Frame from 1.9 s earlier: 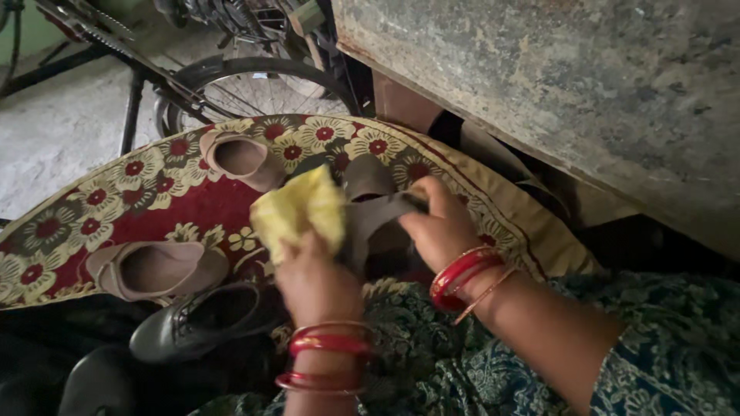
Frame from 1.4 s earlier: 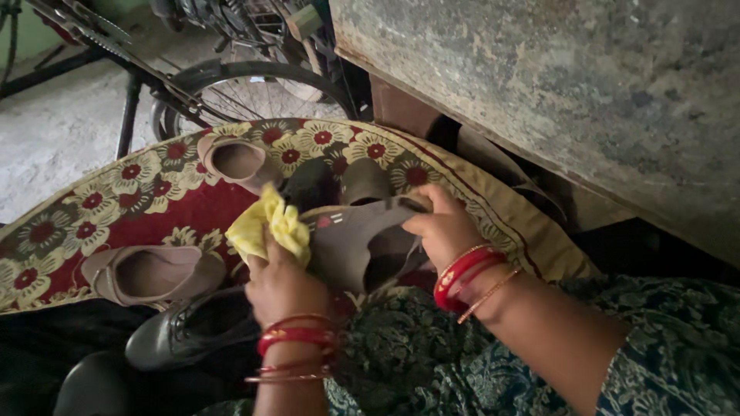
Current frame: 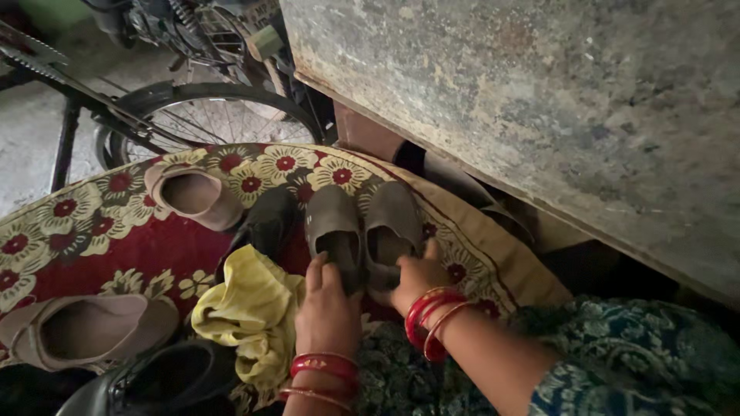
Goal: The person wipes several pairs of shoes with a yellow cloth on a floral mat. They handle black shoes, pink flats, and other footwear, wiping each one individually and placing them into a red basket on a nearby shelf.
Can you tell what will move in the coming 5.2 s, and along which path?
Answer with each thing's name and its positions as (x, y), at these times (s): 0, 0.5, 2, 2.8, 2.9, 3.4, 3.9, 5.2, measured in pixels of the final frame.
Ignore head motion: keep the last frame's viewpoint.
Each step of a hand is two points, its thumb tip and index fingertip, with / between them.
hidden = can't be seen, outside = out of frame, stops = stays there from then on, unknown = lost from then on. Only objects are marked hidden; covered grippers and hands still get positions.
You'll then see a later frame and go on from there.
grey slip-on shoe: (393, 235) (381, 216) hidden hidden hidden hidden hidden hidden
left hand: (358, 293)/(333, 268) (342, 290)/(319, 285) unknown
right hand: (379, 297)/(405, 265) (389, 286)/(393, 249) unknown

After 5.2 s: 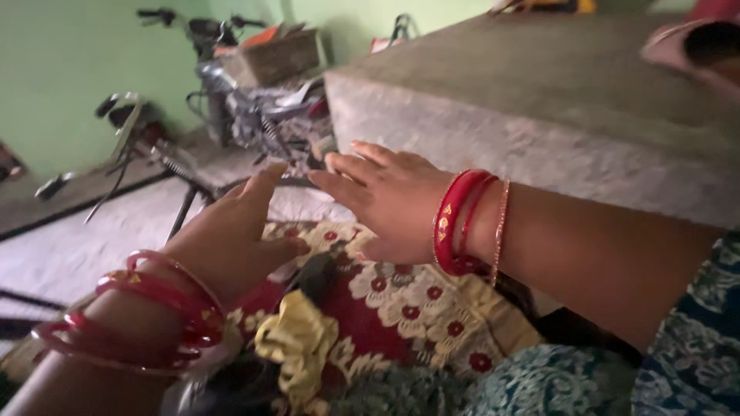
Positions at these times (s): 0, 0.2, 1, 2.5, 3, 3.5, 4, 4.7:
yellow cloth: (296, 344) (296, 344) (295, 338) outside outside outside outside (291, 329)
large black lace-up shoe: hidden hidden outside hidden outside outside (135, 310) (370, 301)
large black lace-up shoe: hidden hidden outside outside outside outside (54, 345) (283, 273)
left hand: (299, 245)/(276, 165) (242, 275)/(210, 216) (259, 327)/(236, 303) (118, 409)/(92, 415) outside outside outside (269, 339)/(269, 294)
right hand: (368, 252)/(315, 170) (314, 287)/(269, 217) (295, 339)/(291, 327) (166, 397)/(162, 383) outside outside (151, 395)/(112, 381) (361, 361)/(385, 333)

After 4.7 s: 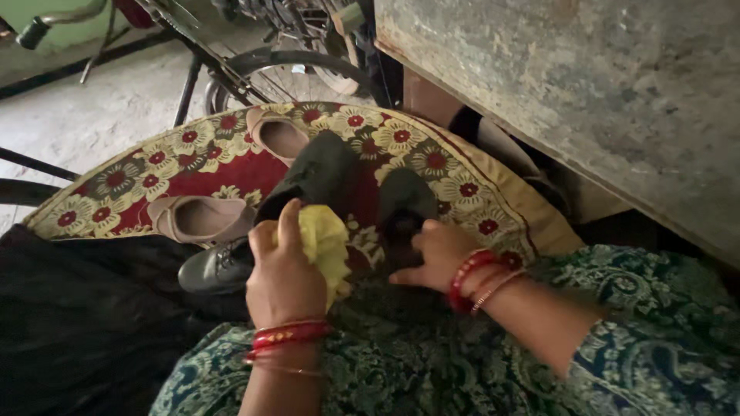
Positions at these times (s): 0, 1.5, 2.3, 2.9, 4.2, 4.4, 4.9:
yellow cloth: (324, 248) (450, 200) (396, 230) (421, 185) (481, 128) (480, 148) (401, 178)
large black lace-up shoe: (407, 220) (355, 262) (442, 235) (347, 263) (372, 198) (364, 214) (451, 189)
large black lace-up shoe: (310, 185) (278, 222) stops
left hand: (300, 259)/(295, 210) (431, 213)/(432, 186) (390, 246)/(381, 226) (428, 218)/(416, 185) (468, 131)/(463, 101) (463, 142)/(444, 147) (394, 160)/(388, 159)
right hand: (401, 282)/(425, 254) (467, 161)/(444, 166) (443, 196)/(437, 194) (438, 192)/(439, 190) (428, 182)/(425, 143) (430, 174)/(446, 152) (462, 189)/(425, 119)

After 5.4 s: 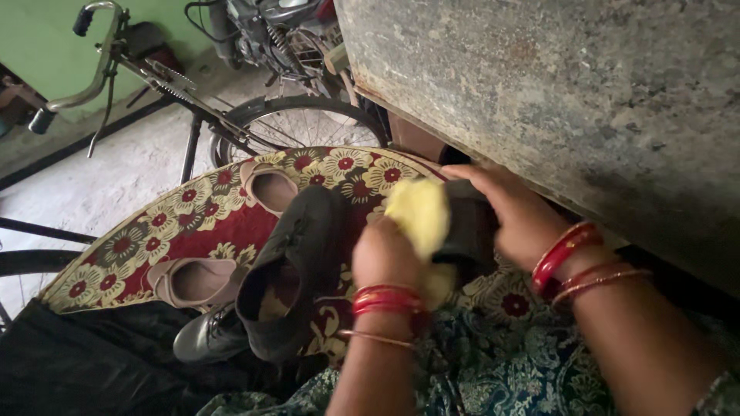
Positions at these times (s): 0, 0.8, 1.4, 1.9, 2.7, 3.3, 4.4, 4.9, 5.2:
yellow cloth: (421, 220) (386, 232) (380, 220) (385, 171) (303, 189) (309, 136) (465, 190) (405, 179) (474, 184)
large black lace-up shoe: (465, 229) (449, 236) (452, 237) (432, 213) (398, 214) (384, 215) (406, 186) (441, 221) (390, 203)
left hand: (401, 234)/(398, 232) (387, 265)/(392, 245) (385, 260)/(373, 224) (391, 240)/(391, 173) (316, 250)/(303, 173) (268, 140)/(274, 115) (468, 240)/(456, 197) (423, 206)/(398, 182) (478, 234)/(457, 192)
right hand: (493, 228)/(442, 168) (492, 235)/(460, 195) (498, 215)/(480, 180) (495, 203)/(480, 186) (484, 209)/(460, 184) (455, 232)/(436, 231) (461, 184)/(429, 202) (451, 173)/(417, 179) (452, 205)/(429, 219)

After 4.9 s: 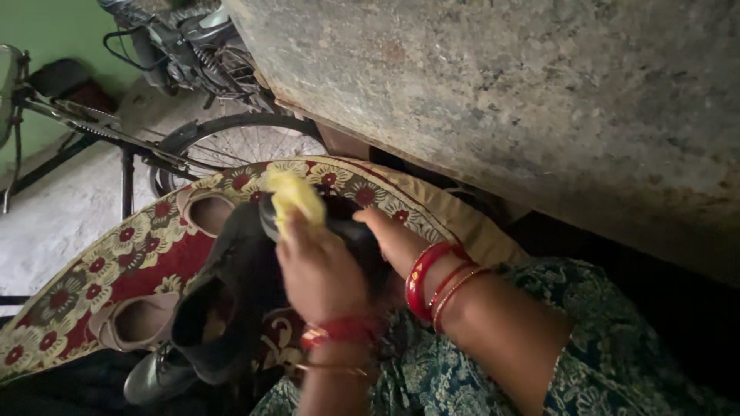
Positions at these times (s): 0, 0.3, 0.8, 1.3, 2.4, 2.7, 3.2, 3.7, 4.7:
yellow cloth: (295, 199) (356, 192) (307, 221) (318, 210) (341, 210) (282, 216) (316, 206) (300, 224) (273, 219)
large black lace-up shoe: (345, 231) (289, 225) (345, 229) (361, 242) (298, 287) (336, 265) (343, 266) (287, 263) (329, 262)
left hand: (318, 222)/(291, 203) (371, 239)/(339, 204) (311, 225)/(291, 210) (311, 223)/(297, 214) (353, 281)/(341, 231) (278, 269)/(276, 220) (299, 265)/(295, 207) (334, 292)/(317, 223) (294, 247)/(291, 216)
right hand: (342, 183)/(313, 194) (348, 214)/(336, 230) (359, 209)/(341, 198) (351, 237)/(324, 174) (367, 251)/(373, 246) (370, 239)/(361, 228) (372, 242)/(346, 225) (368, 234)/(347, 219) (361, 243)/(339, 223)

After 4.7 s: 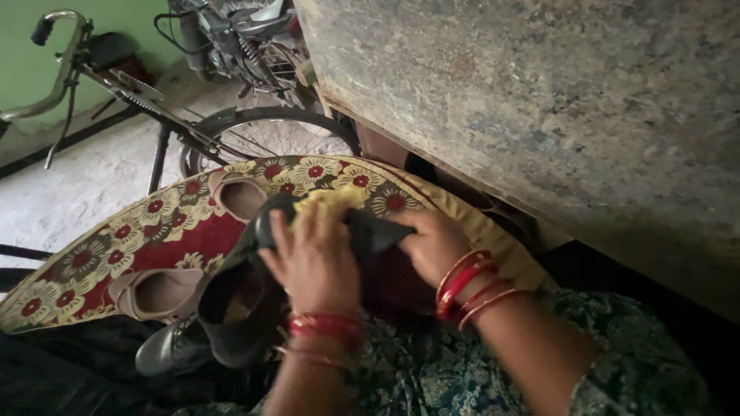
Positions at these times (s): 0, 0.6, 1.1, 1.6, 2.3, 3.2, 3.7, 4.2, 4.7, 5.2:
yellow cloth: (327, 203) (231, 200) (361, 182) (398, 192) (252, 197) (360, 334) (360, 334) (360, 334) (360, 334) (350, 307)
large black lace-up shoe: (370, 254) (330, 250) (338, 203) (332, 227) (336, 214) outside outside outside outside hidden
left hand: (341, 234)/(340, 204) (246, 222)/(223, 217) (372, 248)/(355, 200) (384, 249)/(402, 208) (290, 215)/(270, 211) (623, 69)/outside outside (635, 97)/outside (343, 295)/(349, 260) (300, 311)/(300, 287)
right hand: (405, 240)/(384, 218) (385, 239)/(369, 222) (422, 236)/(400, 194) (420, 232)/(396, 210) (410, 231)/(383, 181) outside outside outside (352, 267)/(337, 248) (353, 319)/(341, 283)

